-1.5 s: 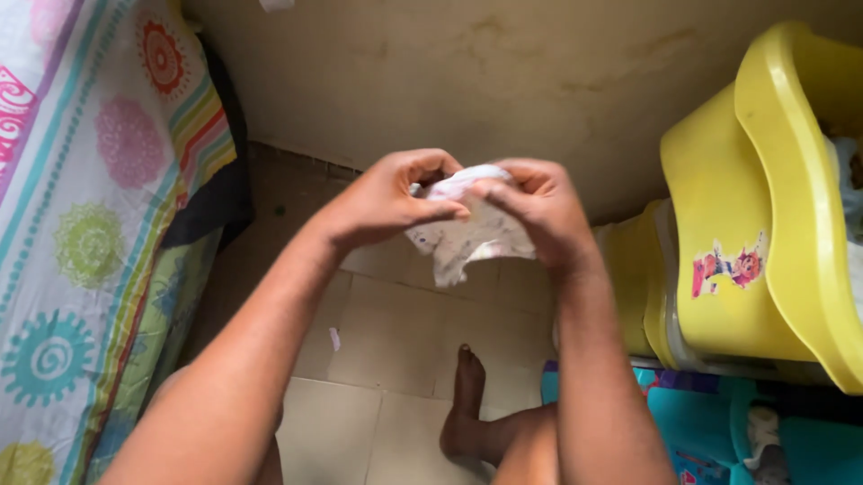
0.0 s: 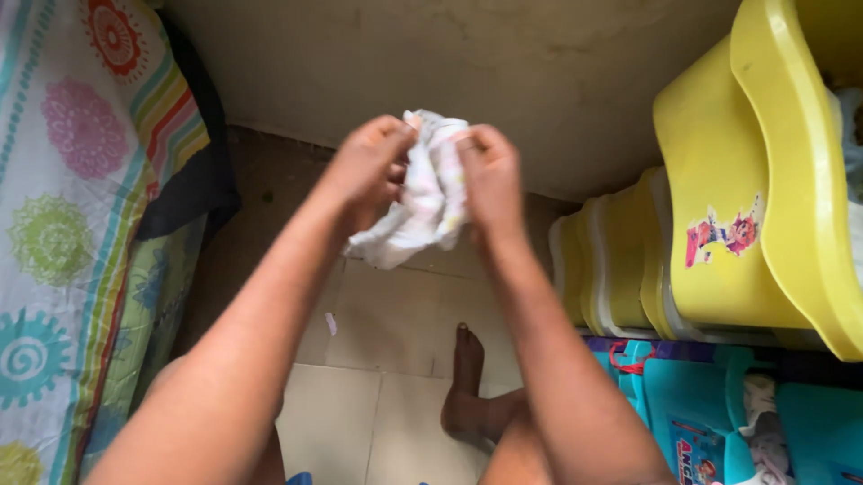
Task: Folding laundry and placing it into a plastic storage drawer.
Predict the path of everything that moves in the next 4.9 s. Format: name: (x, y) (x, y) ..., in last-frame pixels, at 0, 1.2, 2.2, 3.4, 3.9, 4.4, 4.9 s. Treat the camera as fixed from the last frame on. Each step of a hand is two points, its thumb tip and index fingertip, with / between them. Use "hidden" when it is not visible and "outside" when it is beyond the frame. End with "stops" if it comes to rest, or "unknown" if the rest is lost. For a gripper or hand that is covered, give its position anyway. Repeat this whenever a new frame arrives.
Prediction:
small white garment with pastel print: (423, 191) (428, 173) (424, 177) (397, 159) (394, 174) (432, 149) (446, 145)
left hand: (412, 128)/(416, 141) (451, 160)/(435, 151) (406, 123)/(395, 133) (381, 102)/(374, 113) (383, 97)/(385, 89) (422, 129)/(414, 137) (413, 117)/(421, 118)
right hand: (463, 137)/(454, 144) (435, 177)/(428, 151) (473, 187)/(474, 185) (483, 169)/(483, 160) (379, 209)/(383, 150) (457, 141)/(441, 131) (480, 138)/(468, 130)

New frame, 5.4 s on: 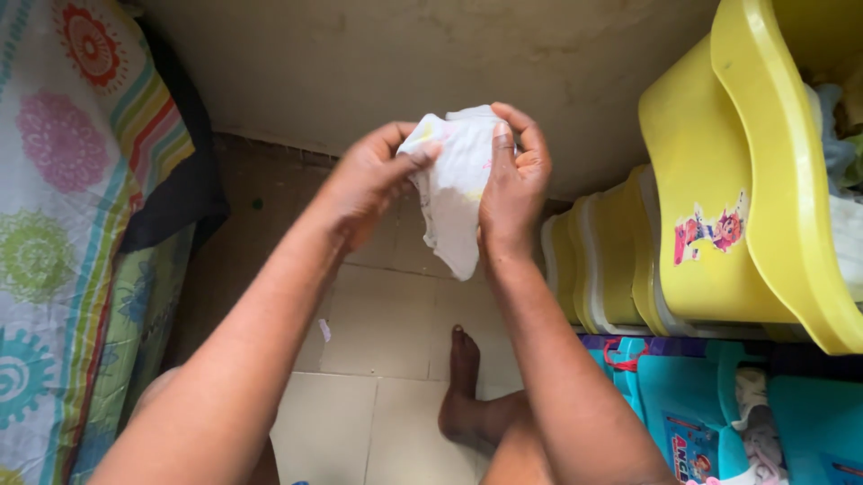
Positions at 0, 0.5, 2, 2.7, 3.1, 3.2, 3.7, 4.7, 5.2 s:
small white garment with pastel print: (456, 182) (421, 176) (427, 163) (436, 146) (418, 140) (397, 135) (457, 154) outside hidden
left hand: (434, 145)/(441, 143) (425, 150)/(425, 137) (424, 140)/(442, 145) (438, 153)/(440, 144) (420, 139)/(423, 127) (408, 132)/(407, 116) (468, 169)/(471, 141) outside/(858, 38) (854, 60)/outside
right hand: (500, 129)/(501, 107) (443, 153)/(446, 120) (470, 134)/(483, 136) (462, 146)/(458, 135) (451, 152)/(451, 136) (447, 151)/(445, 145) (505, 116)/(498, 144) (577, 82)/(553, 70) (510, 145)/(502, 138)

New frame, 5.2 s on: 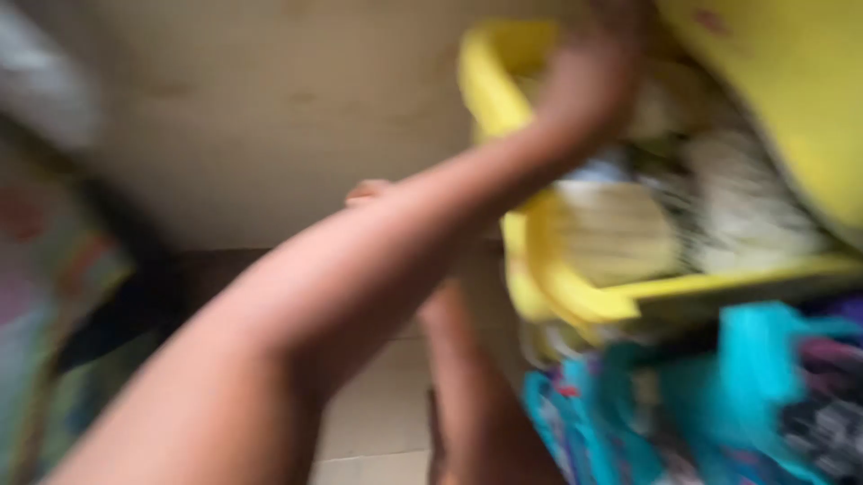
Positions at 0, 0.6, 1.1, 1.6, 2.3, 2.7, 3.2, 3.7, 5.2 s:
plain white underpants: hidden hidden hidden (158, 277) (295, 241) (292, 294) (293, 278) (247, 230) (268, 215)
left hand: (626, 63)/(625, 33) outside unknown
right hand: (390, 206)/(385, 202) (345, 211)/(338, 213) (286, 238)/(283, 240) (171, 291)/(176, 214) (312, 204)/(315, 212) (305, 253)/(299, 251) (300, 219)/(300, 208) (274, 225)/(276, 187) (354, 206)/(352, 198)

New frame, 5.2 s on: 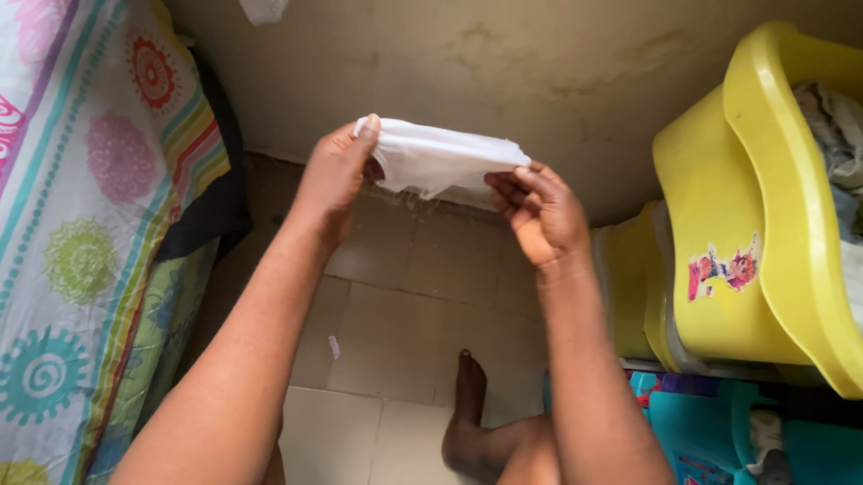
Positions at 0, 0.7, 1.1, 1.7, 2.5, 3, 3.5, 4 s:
plain white underpants: (438, 155) (447, 166) (456, 170) (455, 181) (447, 191) (419, 181) (466, 206) (461, 203)
left hand: (377, 119)/(397, 142) (393, 135)/(400, 131) (405, 137)/(403, 144) (399, 126)/(389, 128) (437, 157)/(434, 170) (421, 140)/(420, 147) (433, 177)/(438, 173) (432, 166)/(429, 170)
right hand: (521, 171)/(518, 162) (518, 155)/(513, 151) (538, 154)/(535, 156) (545, 149)/(540, 149) (471, 175)/(473, 152) (434, 238)/(427, 195) (484, 169)/(487, 169) (489, 178)/(494, 154)

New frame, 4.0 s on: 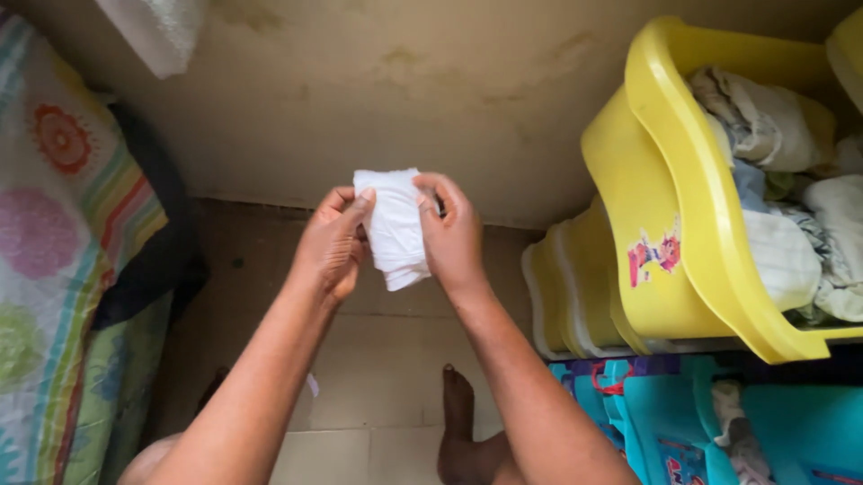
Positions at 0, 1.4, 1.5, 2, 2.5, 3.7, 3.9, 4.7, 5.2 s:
plain white underpants: (395, 226) outside (859, 237) hidden hidden (775, 254) stops
white long-sleeved baby garment: hidden hidden hidden hidden outside (379, 277) (398, 244) (336, 235) (436, 252)
left hand: (368, 192)/(366, 196) outside (841, 175)/(835, 164) (738, 157)/(766, 124) outside (352, 251)/(350, 218) (327, 217)/(330, 199) (302, 191)/(302, 161) (402, 248)/(398, 226)
right hand: (424, 196)/(425, 172) (439, 180)/(437, 182) (441, 170)/(438, 171) (545, 119)/(505, 110) (491, 168)/(456, 168) (408, 211)/(398, 198) (460, 200)/(455, 195) (405, 233)/(407, 229) (470, 169)/(456, 171)

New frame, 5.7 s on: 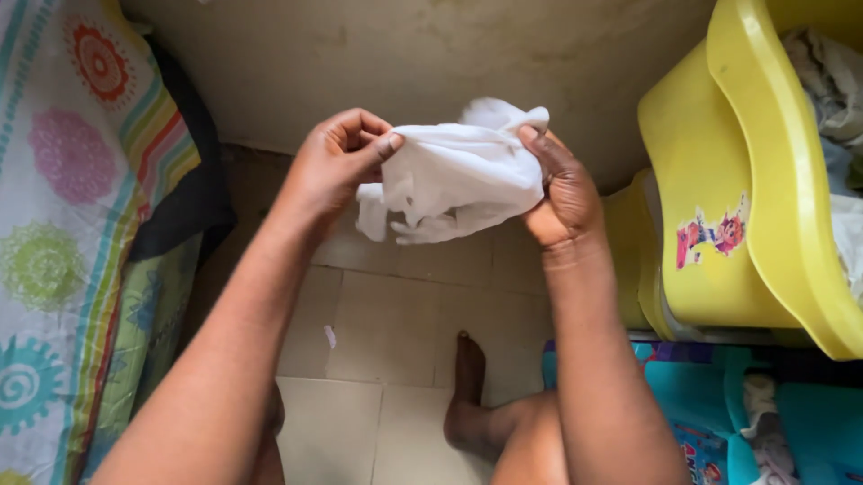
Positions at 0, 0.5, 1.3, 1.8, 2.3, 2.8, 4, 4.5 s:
white long-sleeved baby garment: (456, 178) (438, 176) (436, 160) (353, 157) (379, 231) (423, 205) (424, 182) (435, 169)
left hand: (397, 136)/(393, 139) (407, 141)/(427, 134) (357, 126)/(364, 172) (342, 112)/(338, 84) (391, 195)/(423, 165) (383, 182)/(385, 159) (402, 141)/(414, 154) (377, 106)/(406, 113)
right hand: (534, 134)/(526, 125) (512, 145)/(506, 137) (503, 121)/(464, 96) (390, 206)/(366, 217) (434, 200)/(416, 162) (478, 153)/(485, 165) (503, 150)/(497, 149) (529, 128)/(515, 132)

